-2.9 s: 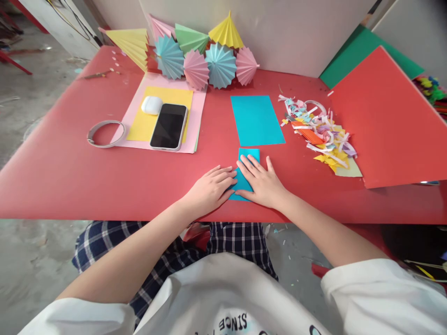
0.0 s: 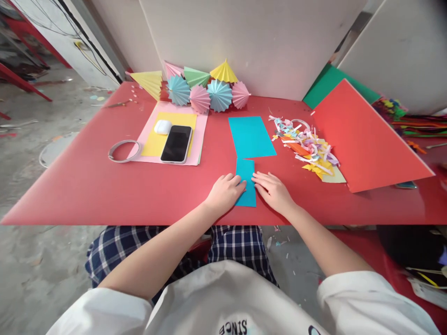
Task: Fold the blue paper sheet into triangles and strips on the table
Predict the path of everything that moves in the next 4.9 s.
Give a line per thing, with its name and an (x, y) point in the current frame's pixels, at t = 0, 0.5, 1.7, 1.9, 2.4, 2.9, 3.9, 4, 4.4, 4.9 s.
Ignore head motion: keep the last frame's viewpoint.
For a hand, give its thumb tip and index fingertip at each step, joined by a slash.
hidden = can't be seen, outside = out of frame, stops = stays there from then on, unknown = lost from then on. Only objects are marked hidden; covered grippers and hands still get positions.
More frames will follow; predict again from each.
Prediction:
folded blue paper sheet: (246, 183) (246, 183) (246, 182) (246, 182) (246, 183) (246, 183) (246, 182) (245, 181) (234, 190) (239, 186)
left hand: (246, 189)/(243, 184) (246, 189)/(244, 184) (249, 196)/(245, 184) (249, 196)/(245, 184) (248, 196)/(244, 184) (249, 196)/(245, 184) (249, 195)/(245, 182) (247, 194)/(244, 183) (236, 210)/(237, 203) (243, 212)/(244, 204)
right hand: (257, 184)/(249, 176) (263, 205)/(252, 196) (261, 186)/(249, 178) (262, 180)/(249, 171) (268, 184)/(254, 176) (258, 172)/(248, 165) (260, 217)/(254, 212) (261, 217)/(254, 213) (243, 202)/(243, 184) (252, 173)/(250, 171)

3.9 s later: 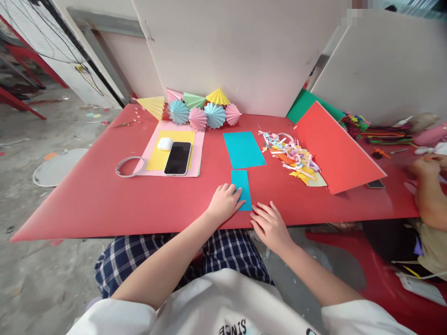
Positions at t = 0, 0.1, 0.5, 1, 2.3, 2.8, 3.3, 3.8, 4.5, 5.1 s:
folded blue paper sheet: (242, 190) (240, 188) (231, 197) (235, 194) (234, 188) (235, 191) (233, 192) (234, 192) (233, 195) (229, 196)
left hand: (245, 201)/(241, 190) (243, 200)/(240, 191) (234, 215)/(235, 209) (241, 216)/(241, 209) (241, 207)/(235, 190) (244, 207)/(239, 191) (235, 208)/(222, 189) (235, 207)/(220, 190) (228, 192)/(229, 188) (240, 204)/(233, 186)
right hand: (255, 220)/(250, 216) (256, 219)/(250, 217) (240, 208)/(239, 192) (246, 181)/(245, 180) (247, 181)/(250, 161) (245, 183)/(249, 161) (242, 182)/(249, 161) (242, 182)/(250, 162) (240, 186)/(235, 185) (240, 184)/(230, 180)

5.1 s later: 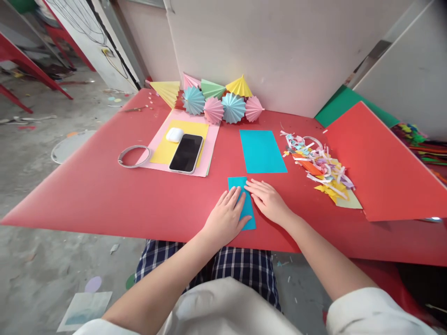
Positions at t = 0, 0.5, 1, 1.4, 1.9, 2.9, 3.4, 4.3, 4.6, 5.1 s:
folded blue paper sheet: (240, 205) (239, 205) (242, 199) stops
left hand: (252, 217)/(246, 194) (253, 225)/(253, 209) (251, 237)/(246, 213) (262, 246)/(253, 214) (261, 249)/(253, 211) (252, 247)/(243, 208) (260, 254)/(254, 214) (267, 261)/(259, 215) (266, 260)/(261, 216) (270, 255)/(260, 215)
right hand: (254, 193)/(243, 186) (248, 190)/(240, 181) (267, 218)/(262, 210) (265, 229)/(253, 214) (264, 229)/(254, 212) (260, 209)/(257, 186) (253, 205)/(250, 191) (249, 198)/(252, 199) (251, 201)/(259, 200) (252, 201)/(260, 200)

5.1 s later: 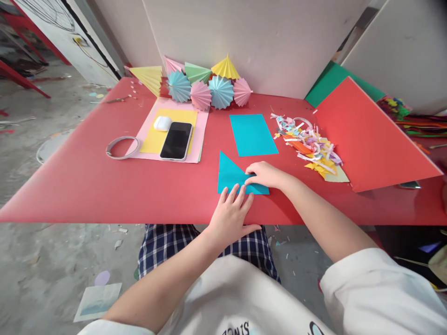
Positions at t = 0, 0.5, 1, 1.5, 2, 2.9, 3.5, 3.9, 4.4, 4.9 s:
left hand: (263, 228)/(253, 195) (268, 230)/(258, 195) (257, 230)/(251, 194) (258, 230)/(251, 195) (257, 229)/(250, 195) (271, 233)/(259, 195) (279, 231)/(266, 196) (281, 231)/(266, 194) (272, 224)/(262, 195) (271, 220)/(263, 195)
right hand: (244, 182)/(252, 181) (257, 186)/(248, 181) (264, 208)/(252, 194) (280, 203)/(269, 194) (268, 201)/(262, 191) (258, 187)/(263, 188) (258, 187)/(260, 186) (268, 185)/(266, 177) (268, 192)/(264, 192) (267, 191)/(265, 191)

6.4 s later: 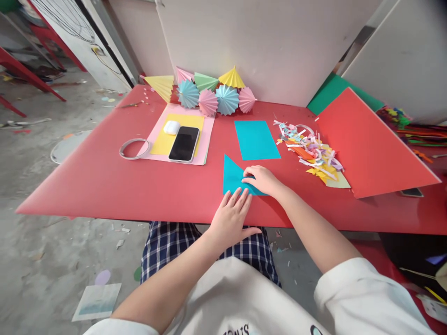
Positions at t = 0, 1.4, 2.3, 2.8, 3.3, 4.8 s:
folded blue paper sheet: (240, 182) (240, 182) (241, 182) (243, 182) (243, 181) (247, 190)
left hand: (262, 231)/(252, 195) (263, 229)/(253, 194) (261, 230)/(252, 193) (256, 228)/(249, 195) (237, 224)/(229, 193) (238, 191)/(240, 192)
right hand: (243, 180)/(244, 179) (232, 176)/(237, 176) (253, 204)/(247, 186) (254, 216)/(251, 193) (266, 210)/(262, 195) (257, 188)/(253, 190)

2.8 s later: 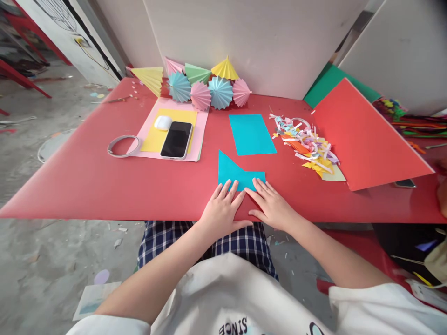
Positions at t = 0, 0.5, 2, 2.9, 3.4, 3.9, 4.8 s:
folded blue paper sheet: (237, 178) (238, 178) (240, 186) (240, 181) (249, 174) (241, 179) (240, 184)
left hand: (251, 224)/(244, 191) (233, 221)/(224, 190) (231, 188)/(234, 188) (234, 177)/(237, 176) (207, 168)/(210, 170) (238, 175)/(241, 171) (222, 176)/(227, 173)
right hand: (249, 212)/(246, 189) (262, 205)/(258, 191) (251, 184)/(247, 186) (244, 176)/(241, 177) (270, 170)/(263, 173) (255, 170)/(250, 168) (270, 166)/(265, 160)

